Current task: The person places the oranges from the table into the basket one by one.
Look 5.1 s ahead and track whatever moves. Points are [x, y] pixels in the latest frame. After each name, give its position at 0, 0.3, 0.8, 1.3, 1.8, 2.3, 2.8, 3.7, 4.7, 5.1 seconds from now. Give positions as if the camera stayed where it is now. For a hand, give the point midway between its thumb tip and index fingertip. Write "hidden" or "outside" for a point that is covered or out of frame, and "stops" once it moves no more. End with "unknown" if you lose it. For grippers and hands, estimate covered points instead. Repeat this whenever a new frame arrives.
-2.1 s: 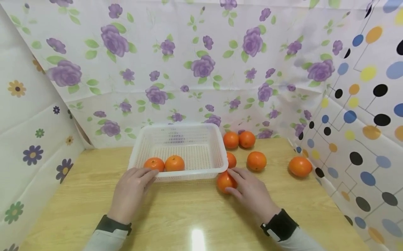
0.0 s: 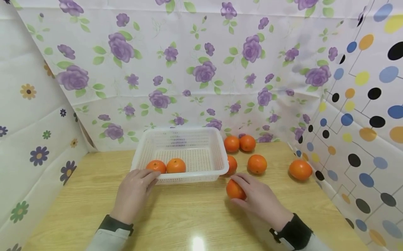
orange: [236, 189] [237, 186] [225, 175] [212, 168] [206, 162] [203, 160] [201, 161] [196, 166] [193, 169] [193, 169]
right hand: [228, 188] [229, 185] [219, 174] [205, 166] [199, 160] [196, 158] [194, 158] [189, 163] [188, 165] [187, 165]

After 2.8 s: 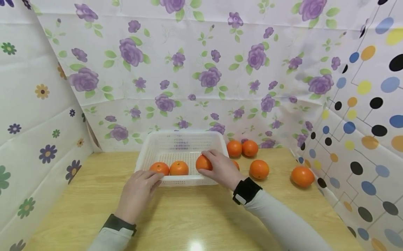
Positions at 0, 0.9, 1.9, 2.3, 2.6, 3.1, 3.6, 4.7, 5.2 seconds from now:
orange: [205, 164] [200, 168] [197, 172] [196, 171] [197, 171] [203, 167] stops
right hand: [198, 161] [193, 165] [191, 168] [190, 168] [190, 165] [196, 158] [209, 152] [230, 166] [225, 167]

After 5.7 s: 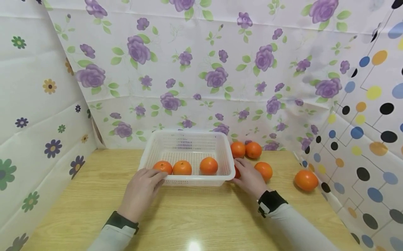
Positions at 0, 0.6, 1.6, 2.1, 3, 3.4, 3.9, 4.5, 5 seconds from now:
orange: [236, 171] [236, 172] [236, 171] [238, 172] [233, 161] [224, 160] [217, 162] [213, 162] [212, 161]
right hand: [227, 169] [225, 168] [228, 168] [234, 169] [232, 158] [223, 158] [215, 161] [211, 160] [209, 160]

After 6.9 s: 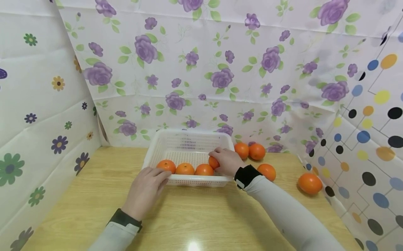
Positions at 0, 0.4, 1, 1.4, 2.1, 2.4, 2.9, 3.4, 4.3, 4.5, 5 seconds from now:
right hand: [210, 162] [210, 163] [209, 163] [209, 163] [209, 163] [209, 163] [209, 163] [210, 162] [212, 163] [213, 165] [221, 167]

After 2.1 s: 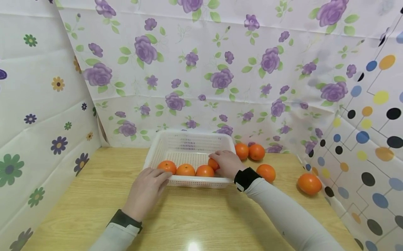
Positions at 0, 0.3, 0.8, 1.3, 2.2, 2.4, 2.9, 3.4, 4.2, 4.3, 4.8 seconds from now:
right hand: [209, 164] [209, 164] [209, 163] [210, 162] [212, 164] [213, 165] [221, 167] [235, 168] [250, 167] stops

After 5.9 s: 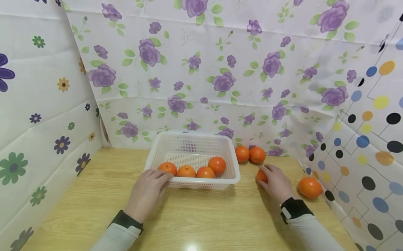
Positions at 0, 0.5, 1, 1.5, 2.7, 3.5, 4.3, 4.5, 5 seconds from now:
orange: [264, 177] [265, 177] [265, 177] [265, 178] [247, 176] [249, 167] [236, 159] [231, 159] [217, 163]
right hand: [255, 173] [257, 173] [257, 173] [258, 174] [239, 173] [242, 165] [228, 157] [223, 158] [211, 161]

